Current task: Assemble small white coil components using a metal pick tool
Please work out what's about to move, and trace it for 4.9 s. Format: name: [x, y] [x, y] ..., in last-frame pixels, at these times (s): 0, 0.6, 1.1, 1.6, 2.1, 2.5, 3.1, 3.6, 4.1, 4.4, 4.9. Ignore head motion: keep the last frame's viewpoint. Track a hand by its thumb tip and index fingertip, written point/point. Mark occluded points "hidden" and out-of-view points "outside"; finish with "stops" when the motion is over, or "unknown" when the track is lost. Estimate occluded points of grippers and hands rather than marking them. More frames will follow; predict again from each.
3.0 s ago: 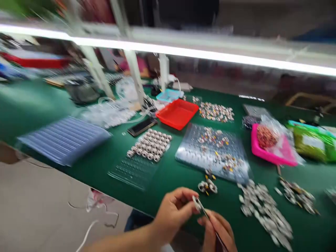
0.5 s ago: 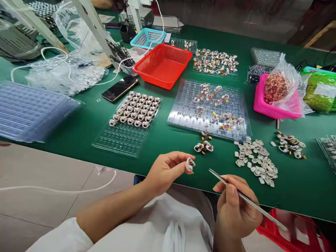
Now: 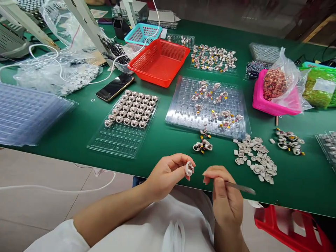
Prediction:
metal tweezers: [232, 185] [209, 168] [210, 169] [209, 175] [209, 178] [211, 174] [208, 180] [208, 173] [208, 172] [208, 171] [208, 176]
white shell component with coil: [190, 169] [193, 166] [197, 171] [197, 179] [196, 182] [194, 174] [193, 168] [192, 171] [193, 173] [195, 174] [197, 177]
left hand: [197, 168]/[195, 170] [200, 165]/[199, 163] [199, 171]/[204, 165] [198, 180]/[203, 173] [196, 180]/[204, 178] [200, 175]/[201, 170] [198, 168]/[197, 163] [197, 170]/[196, 165] [195, 173]/[196, 167] [195, 175]/[196, 169] [198, 180]/[199, 171]
right hand: [218, 179]/[207, 178] [196, 168]/[197, 166] [197, 168]/[199, 170] [196, 176]/[202, 178] [195, 180]/[203, 180] [197, 179]/[199, 175] [195, 173]/[195, 174] [196, 175]/[194, 177] [196, 174]/[193, 175] [196, 174]/[195, 174] [198, 177]/[199, 178]

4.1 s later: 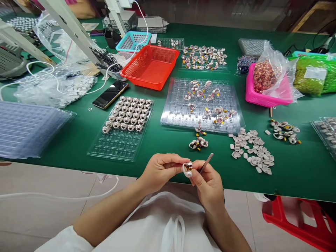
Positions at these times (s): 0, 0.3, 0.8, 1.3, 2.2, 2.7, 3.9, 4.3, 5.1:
metal tweezers: [203, 167] [203, 166] [203, 171] [204, 172] [211, 168] [230, 179] [221, 187] [216, 179] [218, 186]
white shell component with coil: [187, 169] [189, 170] [191, 173] [190, 176] [192, 171] [186, 167] [185, 164] stops
left hand: [189, 169]/[189, 163] [189, 171]/[190, 165] [192, 176]/[193, 167] [191, 177]/[191, 172] [194, 170]/[193, 169] [191, 165]/[188, 165] [188, 161]/[186, 161] stops
right hand: [191, 170]/[189, 172] [191, 170]/[191, 171] [193, 173]/[195, 174] [193, 175]/[191, 172] [202, 167]/[197, 169] [224, 179]/[218, 171] [210, 182]/[209, 176] [210, 176]/[207, 171] [208, 182]/[207, 176]

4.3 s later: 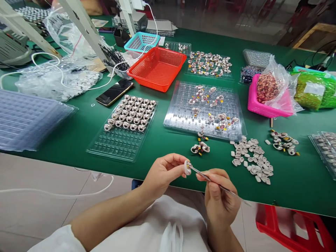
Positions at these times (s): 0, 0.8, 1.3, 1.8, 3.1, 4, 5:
metal tweezers: [219, 186] [221, 193] [225, 186] [206, 211] [239, 163] [215, 175] [203, 189]
white shell component with coil: [187, 167] [187, 168] [188, 171] [190, 172] [204, 171] [188, 173] [187, 167]
left hand: [190, 167]/[189, 165] [190, 166]/[188, 165] [190, 169]/[188, 168] [191, 170]/[192, 169] [207, 170]/[206, 170] [192, 170]/[194, 168] [190, 164]/[189, 162]
right hand: [212, 183]/[211, 177] [210, 188]/[210, 183] [214, 183]/[211, 179] [202, 207]/[188, 201] [238, 162]/[232, 158] [203, 174]/[202, 170] [194, 181]/[191, 169]

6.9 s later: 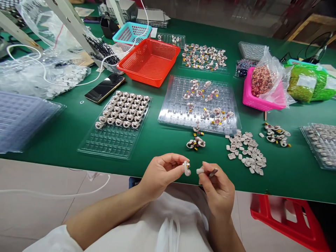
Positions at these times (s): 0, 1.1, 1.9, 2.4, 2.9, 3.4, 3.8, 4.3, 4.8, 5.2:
metal tweezers: [211, 174] [208, 174] [202, 185] [206, 176] [204, 175] [206, 176] [206, 177] [206, 172] [207, 175] [208, 175]
white shell component with coil: [187, 168] [188, 172] [188, 169] [190, 170] [189, 173] [189, 176] stops
small white cover cap: [200, 171] [193, 173] [192, 171] [195, 170] [192, 173] stops
left hand: [191, 166]/[189, 164] [195, 171]/[192, 169] [191, 169]/[189, 165] [193, 167]/[192, 167] [194, 173]/[193, 168] [188, 173]/[194, 168] [187, 172]/[196, 167] stops
right hand: [201, 175]/[201, 165] [197, 176]/[194, 173] [194, 179]/[191, 172] [196, 173]/[195, 170] [194, 175]/[193, 170] [194, 175]/[194, 173] [194, 176]/[194, 172] [193, 175]/[193, 168] [194, 176]/[193, 169] [195, 176]/[194, 172]

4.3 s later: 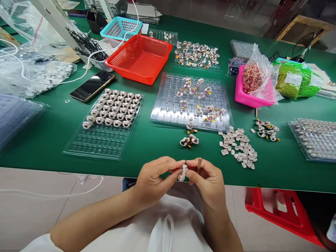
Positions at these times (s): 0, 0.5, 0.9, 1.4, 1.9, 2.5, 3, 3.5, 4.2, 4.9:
metal tweezers: [199, 168] [199, 171] [200, 172] [199, 176] [202, 171] [204, 177] [204, 180] [205, 181] [201, 172] [203, 171]
left hand: [180, 169]/[189, 164] [180, 170]/[189, 164] [180, 170]/[189, 165] [187, 169]/[188, 163] [189, 171]/[189, 165] [181, 170]/[190, 165] [180, 169]/[188, 165] [181, 170]/[190, 166] [177, 170]/[192, 164] [185, 172]/[193, 168]
right hand: [186, 172]/[185, 165] [187, 173]/[185, 166] [188, 173]/[187, 169] [187, 175]/[189, 172] [189, 173]/[191, 172] [188, 175]/[190, 171] stops

